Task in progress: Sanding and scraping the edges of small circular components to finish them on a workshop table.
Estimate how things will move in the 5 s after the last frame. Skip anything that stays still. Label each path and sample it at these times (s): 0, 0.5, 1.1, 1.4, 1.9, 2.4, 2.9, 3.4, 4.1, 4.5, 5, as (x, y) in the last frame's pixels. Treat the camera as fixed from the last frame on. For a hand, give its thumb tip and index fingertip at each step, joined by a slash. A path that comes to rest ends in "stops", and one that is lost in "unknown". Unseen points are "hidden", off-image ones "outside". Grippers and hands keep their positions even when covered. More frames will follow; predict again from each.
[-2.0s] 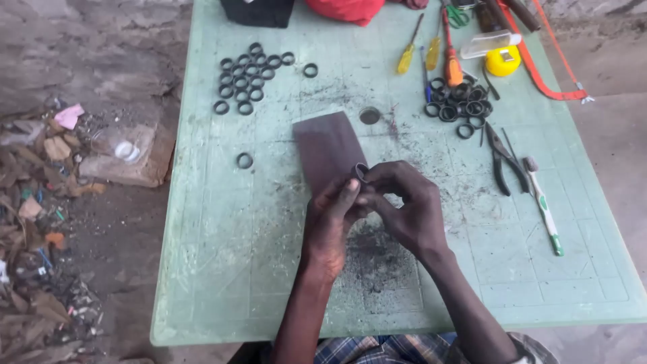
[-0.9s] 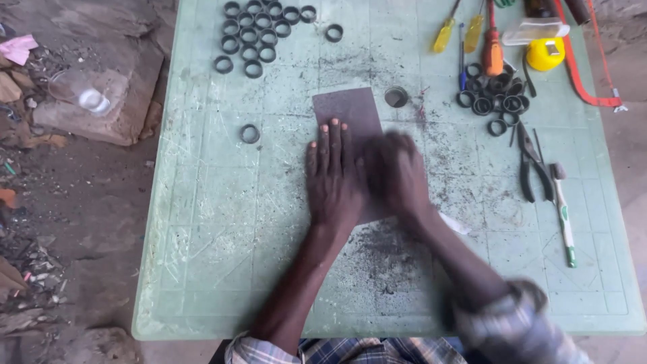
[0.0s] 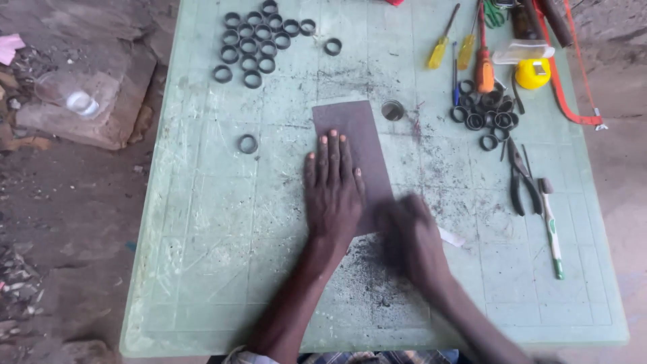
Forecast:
right hand: (396, 198)/(395, 206) (386, 210)/(387, 214) (377, 227)/(379, 216) (361, 121)/(358, 120) (352, 117)/(355, 112) (349, 108)/(354, 104) (352, 113)/(356, 105) (386, 162)/(395, 154) (377, 214)/(372, 202) (373, 184)/(370, 169) (380, 204)/(372, 181)

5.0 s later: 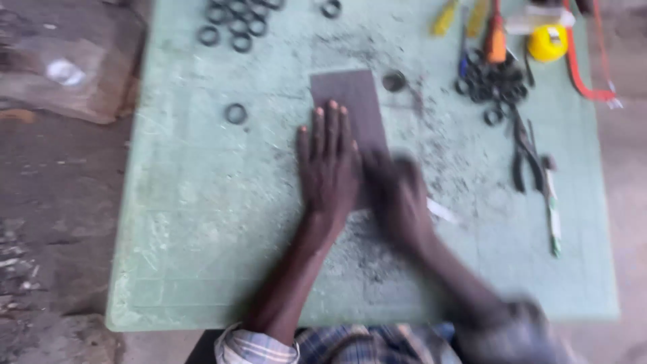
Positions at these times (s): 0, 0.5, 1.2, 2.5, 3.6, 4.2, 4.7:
right hand: (375, 178)/(366, 154) (377, 173)/(375, 151) (351, 82)/(343, 73) (383, 214)/(377, 192) (364, 153)/(356, 145) (396, 88)/(382, 82) (364, 150)/(365, 144)

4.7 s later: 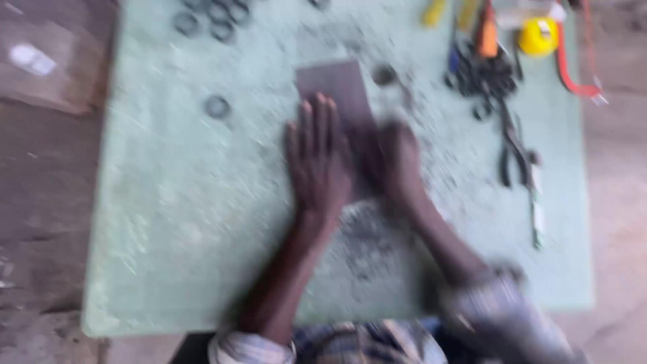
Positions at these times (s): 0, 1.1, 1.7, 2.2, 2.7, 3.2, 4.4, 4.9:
small black ring: hidden hidden hidden (373, 150) hidden hidden (424, 168) (426, 215)
dark maroon sandpaper sheet: (341, 133) (346, 134) (348, 134) (348, 134) (345, 137) (351, 137) (368, 134) (368, 134)
left hand: (342, 139)/(332, 104) (346, 135)/(331, 101) (345, 136)/(334, 101) (344, 136)/(333, 99) (346, 140)/(333, 105) (354, 142)/(339, 108) (422, 186)/(435, 148) (416, 229)/(420, 182)
right hand: (358, 148)/(358, 141) (344, 84)/(348, 77) (333, 36)/(339, 32) (395, 129)/(388, 116) (369, 131)/(363, 134) (389, 100)/(375, 97) (450, 159)/(425, 165) (421, 211)/(427, 205)

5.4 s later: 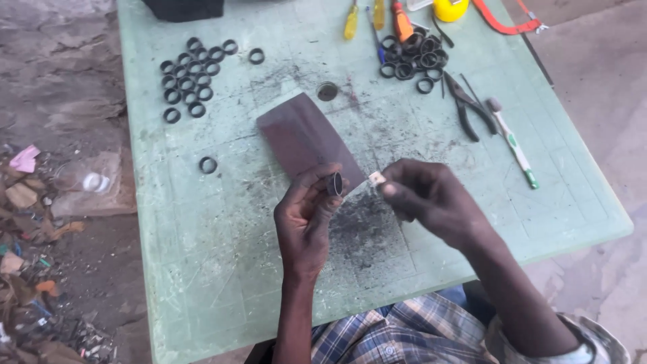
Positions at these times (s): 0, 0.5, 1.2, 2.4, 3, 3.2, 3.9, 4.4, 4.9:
small black ring: (335, 184) (352, 188) (339, 182) (348, 193) (341, 190) (343, 193) (328, 189) (339, 195) (341, 205)
small metal scraping blade: (377, 179) (362, 185) (366, 186) (361, 186) (370, 186) (367, 186) (356, 187) (353, 193) (350, 200)
left hand: (340, 193)/(333, 168) (345, 192)/(354, 173) (333, 191)/(340, 170) (348, 193)/(357, 177) (334, 194)/(343, 181) (337, 199)/(346, 185) (331, 198)/(329, 177) (333, 199)/(341, 182) (341, 204)/(346, 194)
right hand: (385, 193)/(381, 197) (360, 186)/(363, 195) (380, 188)/(368, 197) (356, 199)/(354, 201) (373, 185)/(372, 182) (357, 181)/(350, 188) (369, 196)/(365, 195) (351, 187)/(346, 193) (349, 210)/(356, 216)

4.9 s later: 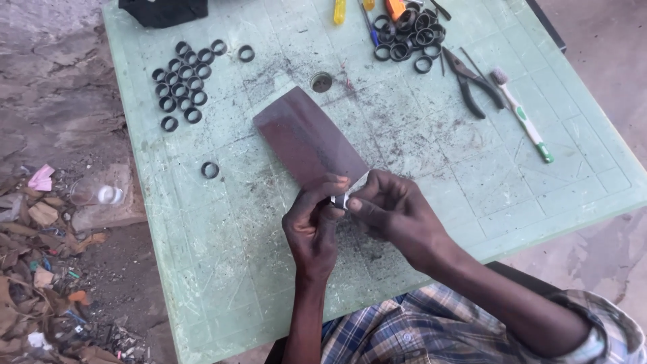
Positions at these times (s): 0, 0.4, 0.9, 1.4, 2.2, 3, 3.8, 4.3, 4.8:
small black ring: (340, 200) (334, 198) (335, 197) (330, 195) (328, 198) (335, 199) (327, 198) (329, 198) (333, 206)
small metal scraping blade: (350, 193) (349, 190) hidden hidden (352, 191) hidden (373, 171) (367, 179) (361, 187)
left hand: (340, 199)/(344, 187) (326, 202)/(326, 198) (342, 205)/(336, 179) (336, 201)/(333, 181) (311, 198)/(333, 182) (334, 200)/(340, 183) (324, 206)/(321, 187) (329, 204)/(334, 181) (336, 204)/(340, 189)
right hand: (349, 204)/(357, 209) (359, 202)/(360, 203) (364, 189)/(357, 205) (376, 191)/(377, 199) (361, 189)/(360, 191) (346, 193)/(351, 217) (393, 178)/(386, 200) (357, 193)/(350, 198) (344, 209)/(349, 235)

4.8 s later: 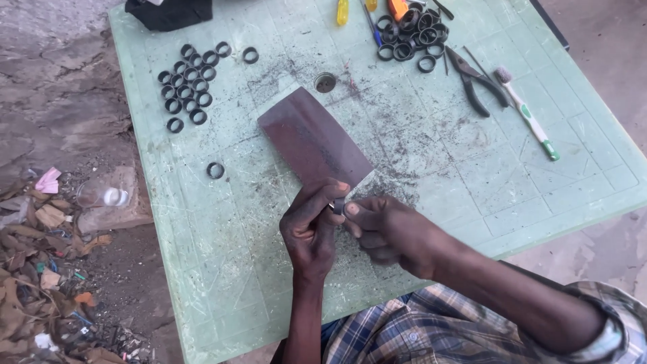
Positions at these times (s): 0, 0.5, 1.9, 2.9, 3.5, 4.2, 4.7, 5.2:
small black ring: (337, 205) (332, 201) (336, 208) (321, 212) (323, 203) (355, 186) (386, 45) (403, 59)
small metal scraping blade: (364, 186) (359, 194) (344, 202) hidden hidden (396, 125) (455, 134) (436, 158)
left hand: (340, 203)/(344, 188) (333, 206)/(321, 173) (338, 211)/(336, 194) (330, 216)/(313, 203) (332, 205)/(318, 186) (349, 198)/(344, 177) (387, 49)/(375, 41) (235, 64)/(243, 54)
right hand: (348, 209)/(353, 234) (373, 206)/(362, 211) (353, 210)/(360, 231) (360, 204)/(368, 222) (377, 186)/(364, 209) (401, 133)/(418, 157) (463, 143)/(457, 164) (446, 166)/(455, 148)

